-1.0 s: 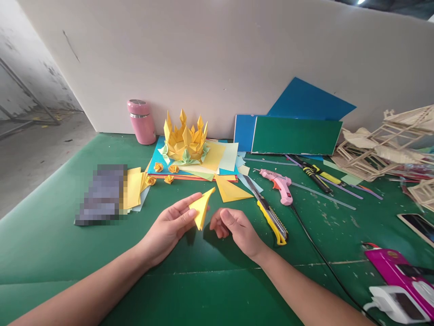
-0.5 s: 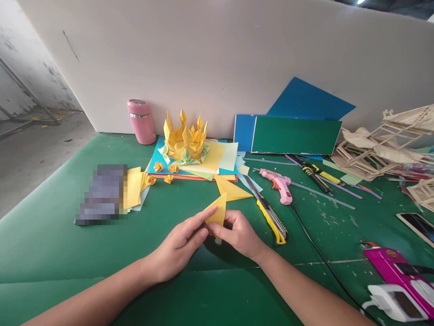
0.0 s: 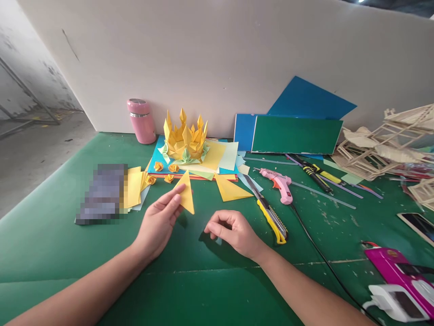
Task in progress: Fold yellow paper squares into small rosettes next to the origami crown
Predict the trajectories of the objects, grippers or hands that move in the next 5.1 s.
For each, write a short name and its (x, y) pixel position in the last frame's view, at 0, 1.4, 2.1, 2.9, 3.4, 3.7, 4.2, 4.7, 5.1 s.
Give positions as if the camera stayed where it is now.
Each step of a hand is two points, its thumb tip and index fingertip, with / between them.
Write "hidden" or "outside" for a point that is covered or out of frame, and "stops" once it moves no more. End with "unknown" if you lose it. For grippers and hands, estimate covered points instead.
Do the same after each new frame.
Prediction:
folded yellow paper triangle: (186, 193) (201, 222) (200, 229) (198, 227) (198, 223) (197, 224) (200, 224) (198, 223) (195, 219)
left hand: (186, 195)/(188, 188) (206, 211)/(206, 219) (209, 216)/(205, 224) (209, 216)/(204, 222) (206, 214)/(204, 215) (208, 217)/(206, 216) (210, 223)/(208, 216) (209, 224)/(208, 214) (208, 219)/(205, 209)
right hand: (206, 223)/(208, 234) (216, 215)/(213, 210) (216, 219)/(208, 221) (212, 221)/(207, 225) (212, 217)/(207, 222) (210, 219)/(206, 226) (208, 218)/(207, 223) (210, 219)/(204, 224) (211, 221)/(198, 220)

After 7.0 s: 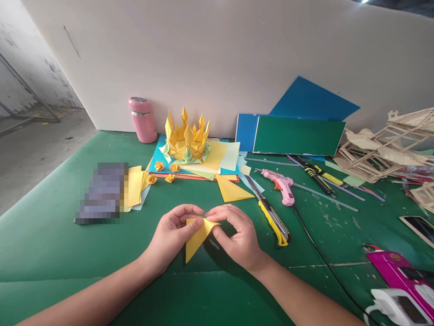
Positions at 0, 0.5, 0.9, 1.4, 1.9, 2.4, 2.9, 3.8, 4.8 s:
folded yellow paper triangle: (198, 235) (198, 237) (196, 232) (195, 228) (195, 227) (196, 226) (196, 225) (203, 230) (203, 229)
right hand: (215, 223)/(209, 225) (212, 222)/(207, 227) (211, 222)/(201, 221) (210, 222)/(197, 215) (210, 221)/(196, 214) (210, 221)/(196, 216) (209, 223)/(195, 219) (207, 222)/(211, 227) (211, 221)/(216, 228)

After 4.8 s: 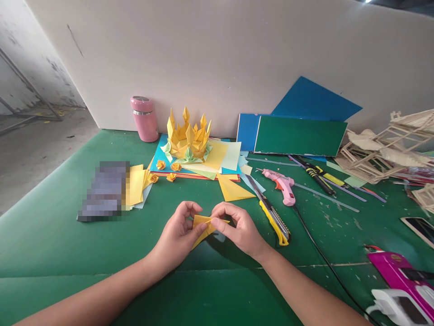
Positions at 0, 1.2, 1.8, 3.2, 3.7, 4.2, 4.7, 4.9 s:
folded yellow paper triangle: (205, 227) (206, 223) (197, 213) (197, 208) (199, 212) (197, 212) (197, 211) (197, 207)
left hand: (209, 221)/(199, 215) (208, 218)/(209, 218) (201, 206)/(191, 209) (201, 206)/(194, 207) (200, 211)/(204, 209) (204, 220)/(209, 211) (206, 221)/(210, 214) (202, 216)/(208, 213)
right hand: (212, 219)/(217, 226) (209, 219)/(211, 223) (201, 243)/(212, 220) (209, 222)/(212, 226) stops

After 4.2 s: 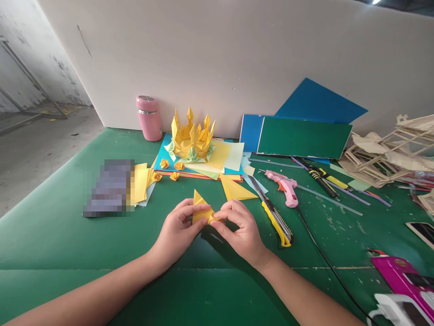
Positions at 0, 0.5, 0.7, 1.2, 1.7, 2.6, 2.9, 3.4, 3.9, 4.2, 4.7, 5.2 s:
folded yellow paper triangle: (201, 210) (201, 209) (201, 206) (201, 208) (201, 209) (203, 212) (204, 213) (205, 214) (205, 215) (204, 212) (209, 215) (208, 220)
left hand: (209, 218)/(213, 210) (211, 220)/(214, 213) (206, 215)/(213, 212) (208, 218)/(213, 215) (209, 220)/(211, 215) (210, 215)/(207, 215) (209, 216)/(208, 215) (211, 218)/(210, 217) (214, 220)/(211, 217) (210, 215)/(205, 213) (213, 216)/(208, 214) (216, 221)/(210, 218)
right hand: (213, 219)/(213, 224) (213, 218)/(213, 224) (213, 218)/(214, 222) (211, 219)/(212, 225) (211, 219)/(210, 226) (210, 221)/(212, 227) (211, 217)/(217, 225) (214, 217)/(218, 226) (214, 219)/(220, 228) (211, 219)/(217, 219) (209, 221)/(221, 234) (212, 217)/(218, 242)

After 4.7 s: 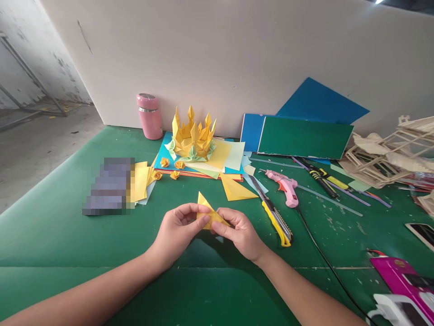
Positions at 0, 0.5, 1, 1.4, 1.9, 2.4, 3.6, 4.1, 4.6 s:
folded yellow paper triangle: (210, 215) (209, 220) (211, 215) (206, 219) (207, 213) (209, 213) (205, 230) (208, 232) (206, 226)
left hand: (214, 216)/(209, 213) (217, 220)/(210, 217) (212, 213)/(198, 207) (205, 202)/(215, 227) (210, 210)/(201, 201) (209, 211)/(208, 210) (213, 215)/(210, 216) (215, 218)/(213, 217) (214, 215)/(208, 216)
right hand: (210, 220)/(221, 234) (213, 217)/(219, 242) (215, 212)/(224, 231) (216, 218)/(206, 215) (214, 218)/(210, 202) (217, 215)/(211, 205) (221, 217)/(214, 219) stops

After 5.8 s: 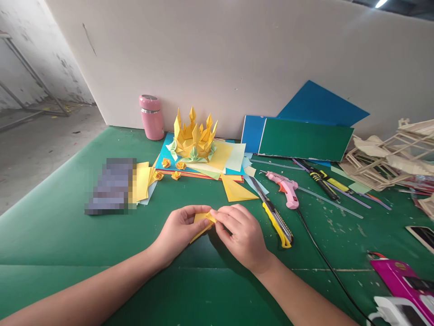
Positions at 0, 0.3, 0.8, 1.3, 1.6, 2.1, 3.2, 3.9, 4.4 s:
left hand: (216, 218)/(212, 211) (216, 216)/(211, 209) (216, 226)/(213, 208) (217, 225)/(213, 215) (220, 230)/(216, 218) (222, 231)/(215, 219) (223, 232)/(209, 216) (218, 219)/(205, 209) (218, 223)/(205, 210)
right hand: (219, 218)/(208, 215) (219, 221)/(205, 213) (213, 219)/(213, 214) (210, 220)/(216, 222) (209, 221)/(221, 225) (211, 218)/(220, 226) (211, 225)/(220, 224) (214, 218)/(223, 227) (218, 217)/(220, 232)

